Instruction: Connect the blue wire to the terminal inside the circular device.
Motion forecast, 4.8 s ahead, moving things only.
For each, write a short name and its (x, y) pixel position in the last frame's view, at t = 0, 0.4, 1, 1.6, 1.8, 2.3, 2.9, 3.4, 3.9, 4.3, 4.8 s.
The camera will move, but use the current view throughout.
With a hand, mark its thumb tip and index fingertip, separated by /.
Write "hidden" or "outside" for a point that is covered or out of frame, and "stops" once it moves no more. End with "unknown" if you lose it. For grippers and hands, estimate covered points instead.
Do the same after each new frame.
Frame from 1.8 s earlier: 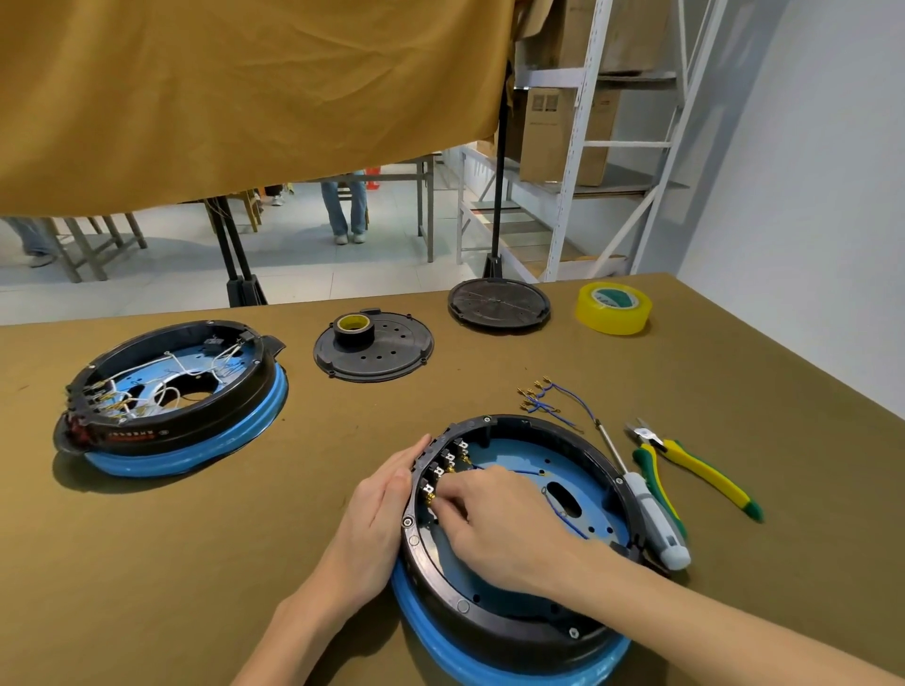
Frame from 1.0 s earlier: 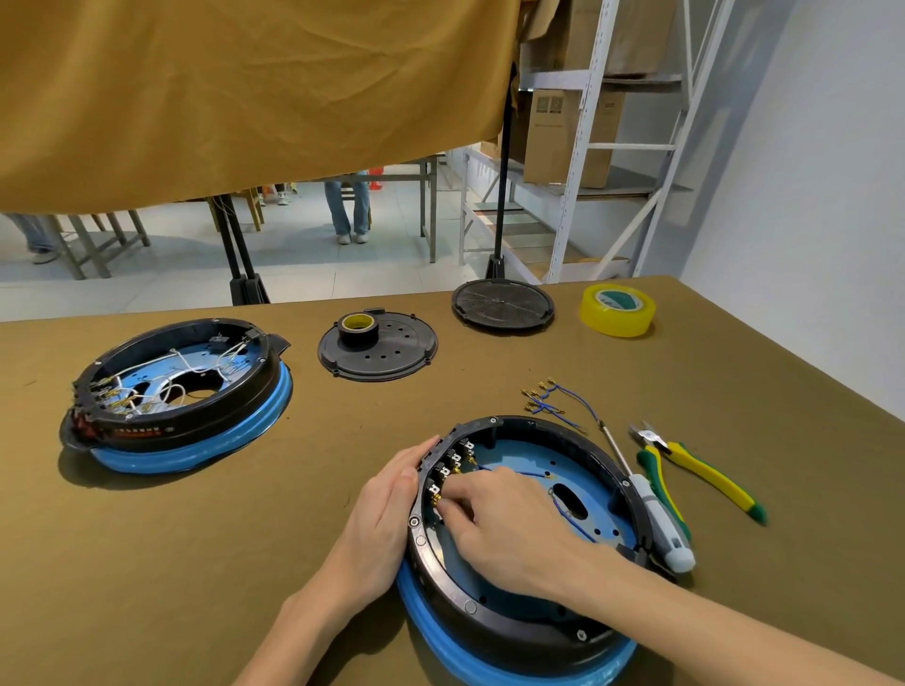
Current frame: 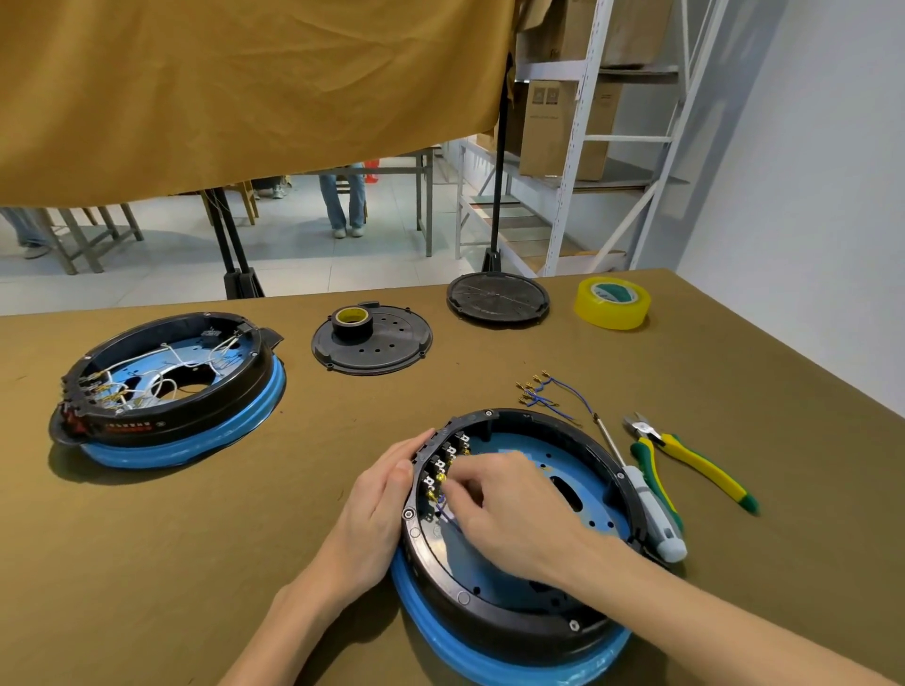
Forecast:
short blue wire: (444, 482) (477, 359) (547, 364) (575, 410) stops
right hand: (444, 475)/(472, 509) (478, 361)/(463, 371) (542, 365)/(539, 358) (465, 447)/(469, 450) (460, 448)/(478, 462) (465, 455)/(484, 470) (460, 448)/(475, 464) (461, 448)/(476, 464) (463, 449)/(486, 468) stops

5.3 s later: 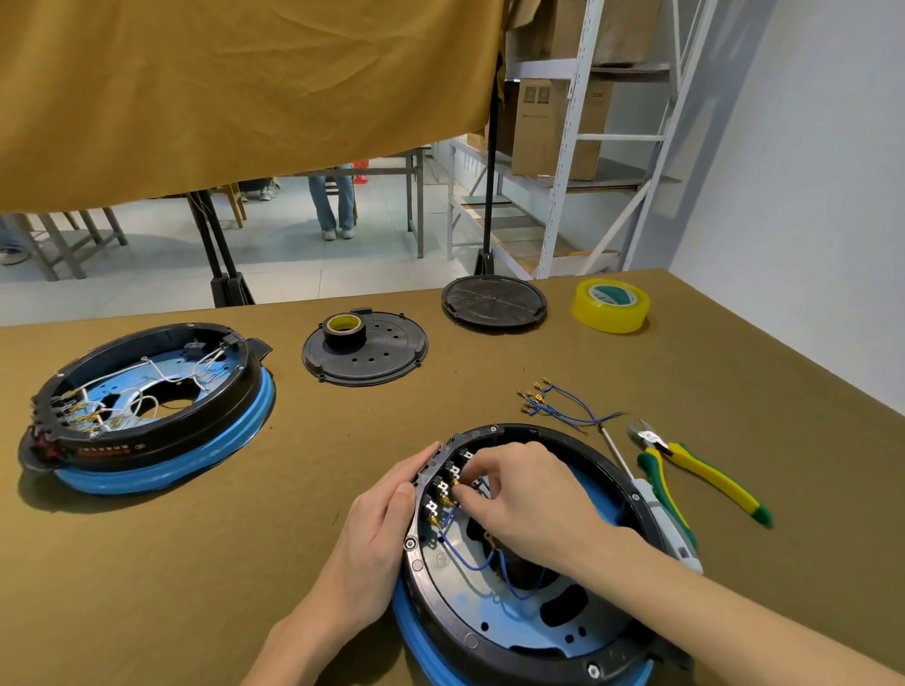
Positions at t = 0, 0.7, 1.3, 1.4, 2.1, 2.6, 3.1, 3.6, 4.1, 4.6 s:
right hand: (450, 479)/(459, 480) (453, 480)/(469, 497) (446, 475)/(470, 485) (447, 476)/(467, 495) (442, 492)/(455, 506) (423, 515)/(447, 519) (429, 515)/(460, 530) (432, 515)/(459, 527) (429, 515)/(453, 526) (438, 505)/(452, 518)

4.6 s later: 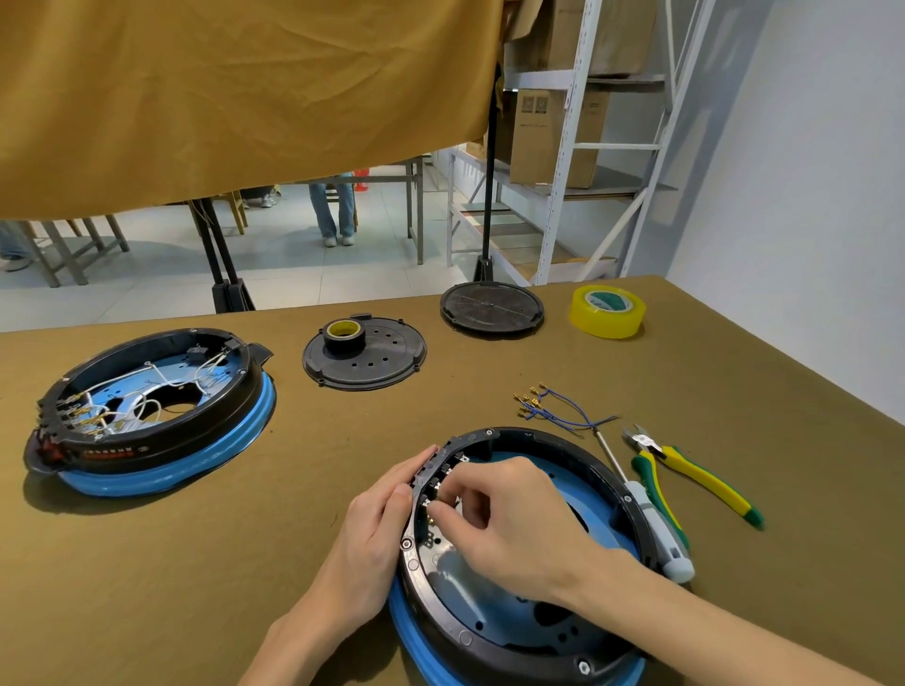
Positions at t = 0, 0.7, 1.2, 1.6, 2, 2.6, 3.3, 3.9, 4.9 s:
round black and blue appliance base: (523, 559) (522, 560) (522, 556) (498, 547) (492, 544) (489, 545) stops
branched blue wire with brass connectors: hidden (486, 523) (489, 522) (426, 478) stops
left hand: (413, 477)/(439, 443) (415, 475)/(434, 445) (444, 465)/(466, 432) (587, 536)/(588, 533) (587, 547)/(582, 540) (582, 544)/(563, 548) (565, 542)/(556, 551) (589, 528)/(569, 546) (573, 535)/(570, 547)
right hand: (434, 505)/(448, 518) (461, 444)/(454, 445) (553, 439)/(545, 434) (525, 427)/(526, 443) (520, 416)/(521, 438) stops

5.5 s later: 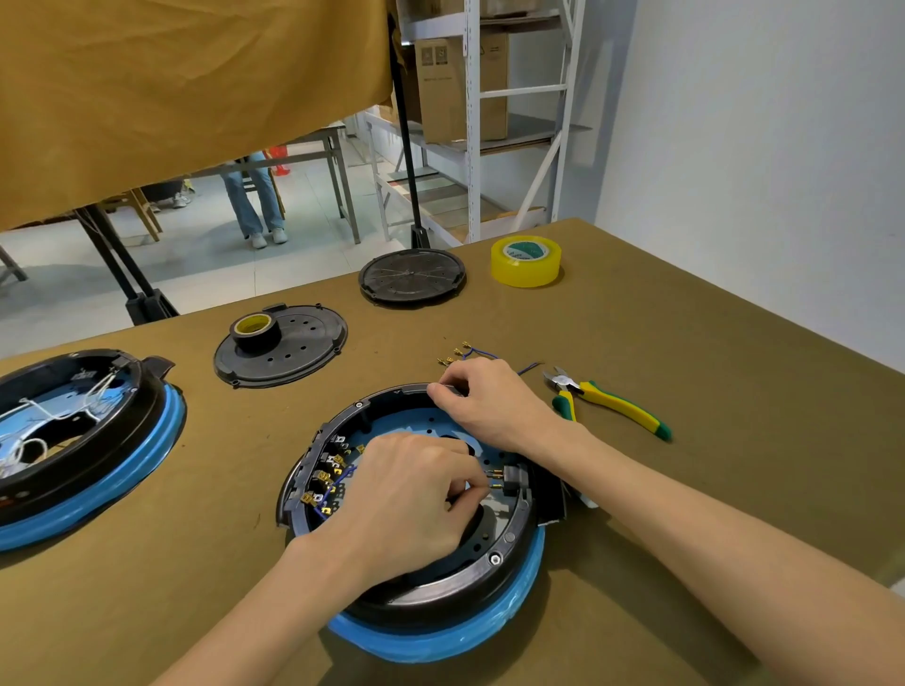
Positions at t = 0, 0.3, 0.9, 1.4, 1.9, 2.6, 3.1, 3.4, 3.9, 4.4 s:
branched blue wire with brass connectors: (328, 470) (321, 480) (308, 490) (448, 510) (401, 511) (365, 473) (326, 455) (424, 349) (472, 358) (473, 358)
left hand: (484, 486)/(482, 500) (481, 488)/(477, 503) (494, 479)/(476, 486) (462, 491)/(455, 502) (452, 445)/(458, 456) (330, 398)/(352, 384) (319, 443)/(329, 406) (312, 446)/(329, 417) stops
right hand: (428, 380)/(441, 401) (428, 382)/(439, 402) (427, 382)/(436, 400) (427, 383)/(437, 402) (429, 383)/(438, 404) (414, 400)/(402, 426) (418, 350)/(398, 373) (468, 292)/(455, 318) (499, 333)/(518, 365) (503, 337)/(507, 351)

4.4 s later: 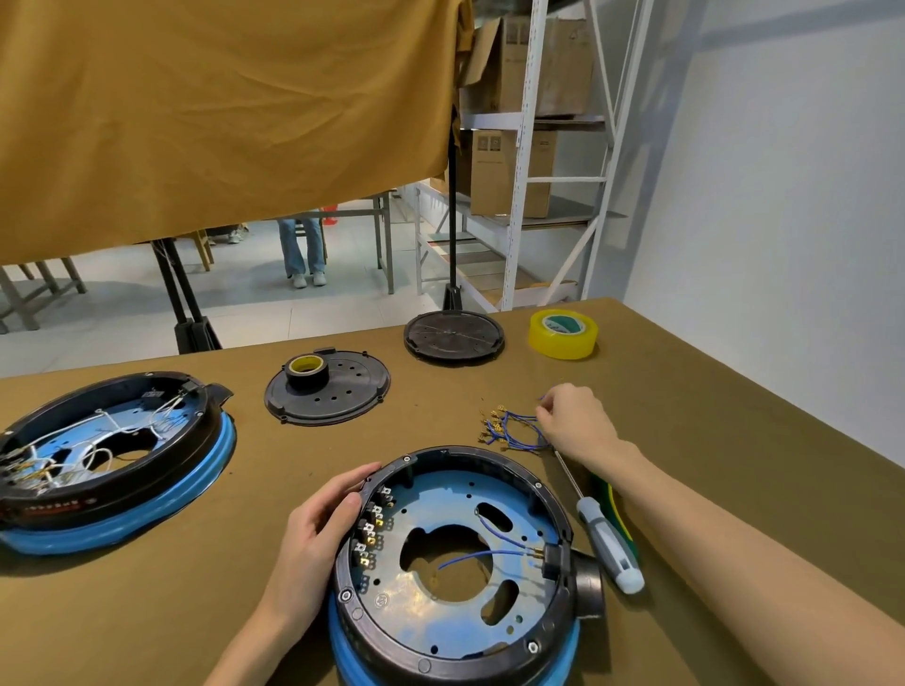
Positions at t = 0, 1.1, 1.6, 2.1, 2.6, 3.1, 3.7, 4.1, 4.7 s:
branched blue wire with brass connectors: (525, 426) (577, 417) stops
short blue wire: (484, 553) (503, 528) (507, 532) (459, 498) (468, 412) (505, 414) hidden hidden hidden
left hand: (364, 492)/(384, 464) (526, 533)/(531, 527) (516, 527)/(516, 527) (471, 451)/(475, 447) (448, 438)/(449, 421) (520, 520)/(524, 515) (528, 525)/(524, 529) stops
right hand: (542, 406)/(545, 419) (493, 424)/(503, 464) (495, 429)/(512, 465) (488, 424)/(483, 433) (477, 423)/(477, 436) (514, 398)/(516, 425) (532, 440)/(514, 463) stops

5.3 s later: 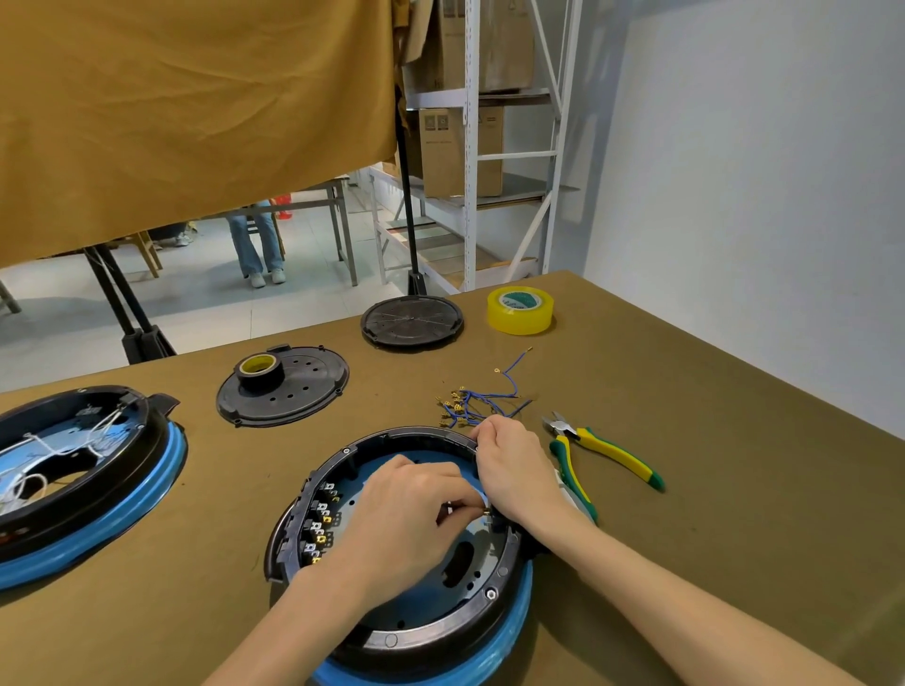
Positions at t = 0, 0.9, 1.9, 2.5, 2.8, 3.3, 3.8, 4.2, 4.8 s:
round black and blue appliance base: (402, 559) (400, 559) (401, 560) (402, 560) (402, 558) (402, 558) (403, 550) (412, 542) (421, 559)
short blue wire: (478, 509) (479, 510) (477, 511) (456, 468) (444, 447) (447, 400) (458, 390) hidden hidden
left hand: (483, 502)/(484, 507) (480, 505)/(483, 512) (479, 505)/(479, 511) (454, 469)/(461, 468) (438, 458)/(444, 448) (415, 426)/(421, 425) (352, 457)/(373, 451) (363, 477)/(380, 466) (311, 526)/(339, 523)
right hand: (489, 419)/(471, 437) (489, 417)/(472, 434) (488, 419)/(472, 438) (490, 418)/(468, 437) (456, 432)/(451, 442) (464, 391)/(461, 404) (462, 385)/(464, 387) (455, 429)/(454, 427) (456, 449)/(457, 422)

